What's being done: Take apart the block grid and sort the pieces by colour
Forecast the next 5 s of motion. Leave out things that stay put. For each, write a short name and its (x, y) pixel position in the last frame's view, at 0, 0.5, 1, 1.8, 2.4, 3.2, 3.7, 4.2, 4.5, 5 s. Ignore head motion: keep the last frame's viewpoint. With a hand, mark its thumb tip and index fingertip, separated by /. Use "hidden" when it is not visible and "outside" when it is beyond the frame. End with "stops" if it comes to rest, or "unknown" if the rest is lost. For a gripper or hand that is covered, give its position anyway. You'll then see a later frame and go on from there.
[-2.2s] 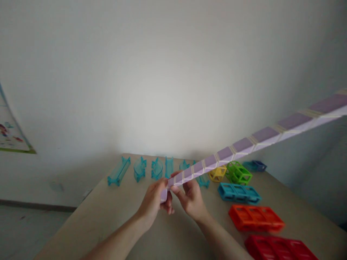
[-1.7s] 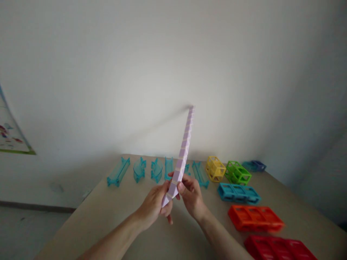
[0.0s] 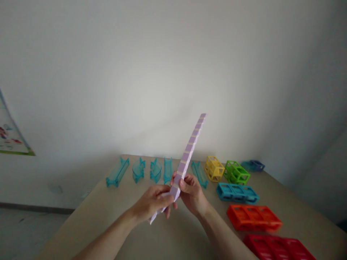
purple and white snake twist puzzle: (184, 163) (211, 165) (179, 172) (189, 173) (179, 178) (183, 178) (185, 175) (177, 192) (177, 195) (174, 191)
left hand: (174, 196)/(175, 203) (167, 182)/(173, 196) (170, 191)/(174, 202) (164, 183)/(173, 197) (172, 196)/(175, 208) (167, 184)/(169, 205) (166, 182)/(168, 199) (171, 199)/(177, 210) (171, 197)/(171, 220) (172, 195)/(180, 203)
right hand: (180, 182)/(173, 178) (176, 184)/(174, 174) (182, 178)/(173, 178) (178, 184)/(176, 172) (184, 181)/(174, 182) (184, 183)/(177, 178) (180, 180)/(178, 174) (186, 185)/(174, 189) (183, 188)/(170, 195) (179, 188)/(171, 182)

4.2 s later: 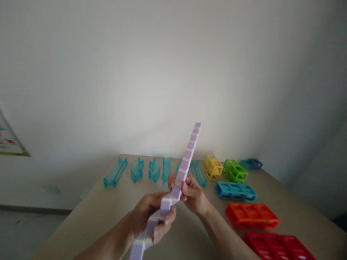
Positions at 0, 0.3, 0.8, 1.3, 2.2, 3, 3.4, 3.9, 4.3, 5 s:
purple and white snake twist puzzle: (176, 191) (176, 195) (173, 191) (169, 195) (170, 183) (170, 187) (174, 198) (174, 199) (174, 196) (172, 199)
left hand: (169, 199)/(176, 210) (170, 197)/(170, 220) (170, 195)/(179, 203) (166, 191)/(178, 205) (164, 180)/(175, 193) (165, 183)/(171, 201) (169, 193)/(172, 213) (171, 195)/(178, 213) (171, 194)/(174, 215) (169, 195)/(174, 214)
right hand: (184, 185)/(173, 189) (181, 188)/(169, 195) (178, 188)/(170, 182) (174, 187)/(164, 183) (176, 186)/(173, 176) (180, 185)/(172, 181) (182, 191)/(170, 197) (182, 186)/(168, 189) (181, 185)/(171, 186) (181, 182)/(170, 184)

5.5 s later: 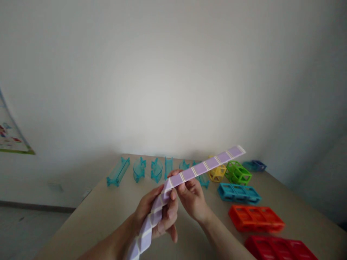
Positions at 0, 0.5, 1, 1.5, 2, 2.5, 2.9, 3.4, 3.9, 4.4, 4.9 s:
purple and white snake twist puzzle: (170, 185) (167, 192) (170, 193) (176, 204) (175, 205) (169, 191) (166, 197) (169, 198) (167, 195) (168, 198) (173, 207)
left hand: (164, 185)/(174, 198) (165, 182)/(178, 198) (169, 182)/(177, 203) (176, 194)/(181, 215) (175, 193)/(180, 213) (167, 185)/(178, 201) (165, 179)/(178, 199) (169, 183)/(176, 204) (168, 181)/(172, 197) (172, 187)/(171, 205) (176, 194)/(181, 209)
right hand: (181, 184)/(174, 177) (181, 184)/(175, 183) (187, 184)/(177, 183) (187, 185)/(174, 196) (185, 183)/(175, 186) (180, 188)/(175, 180) (179, 187)/(176, 185) (187, 188)/(177, 184) (183, 183)/(176, 179) (184, 183)/(175, 187) (186, 180)/(174, 194)

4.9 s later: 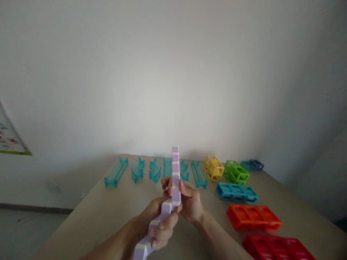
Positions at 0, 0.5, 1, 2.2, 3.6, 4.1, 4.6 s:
purple and white snake twist puzzle: (170, 207) (169, 211) (165, 196) (164, 202) (163, 207) (163, 211) (164, 204)
left hand: (174, 194)/(179, 208) (172, 190)/(183, 210) (166, 182)/(175, 195) (168, 185)/(172, 203) (169, 184)/(176, 201) (168, 186)/(177, 206) (167, 181)/(175, 198)
right hand: (183, 180)/(172, 194) (182, 177)/(171, 183) (180, 182)/(173, 176) (183, 183)/(172, 187) (178, 181)/(170, 185) (176, 181)/(165, 188) (176, 179)/(171, 179)

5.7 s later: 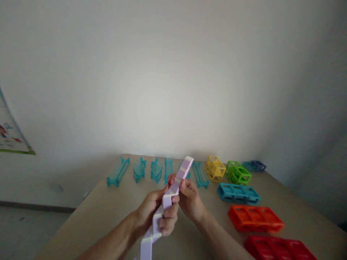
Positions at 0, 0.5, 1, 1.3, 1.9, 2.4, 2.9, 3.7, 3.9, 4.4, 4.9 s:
purple and white snake twist puzzle: (165, 204) (169, 211) (166, 213) (164, 211) (157, 203) (161, 205) (159, 209) (166, 214) (166, 215) (163, 214) (153, 208)
left hand: (169, 184)/(175, 200) (174, 192)/(182, 211) (172, 189)/(180, 207) (170, 187)/(178, 204) (164, 182)/(171, 197) (167, 182)/(169, 181) (171, 181)/(172, 203) (173, 189)/(180, 210) (173, 192)/(184, 205) (169, 191)/(180, 202) (163, 191)/(165, 195)
right hand: (182, 181)/(174, 183) (182, 183)/(171, 192) (180, 181)/(170, 188) (181, 185)/(171, 186) (178, 190)/(170, 179) (186, 181)/(177, 178) (186, 178)/(174, 184) (185, 179)/(173, 185) (184, 184)/(173, 188) (183, 188)/(174, 186) (183, 186)/(172, 176)

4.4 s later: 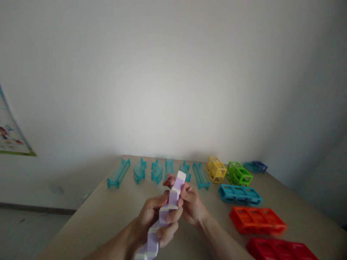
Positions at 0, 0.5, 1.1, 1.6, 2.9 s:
purple and white snake twist puzzle: (163, 216) (153, 209) (154, 212) (161, 217) (175, 215)
left hand: (170, 193)/(181, 204) (164, 192)/(165, 196) (164, 185)/(165, 201) (169, 187)/(168, 206) (177, 203)/(191, 228)
right hand: (184, 190)/(174, 188) (184, 188)/(173, 178) (187, 185)/(174, 182) (186, 181)/(171, 193) (190, 169)/(188, 174)

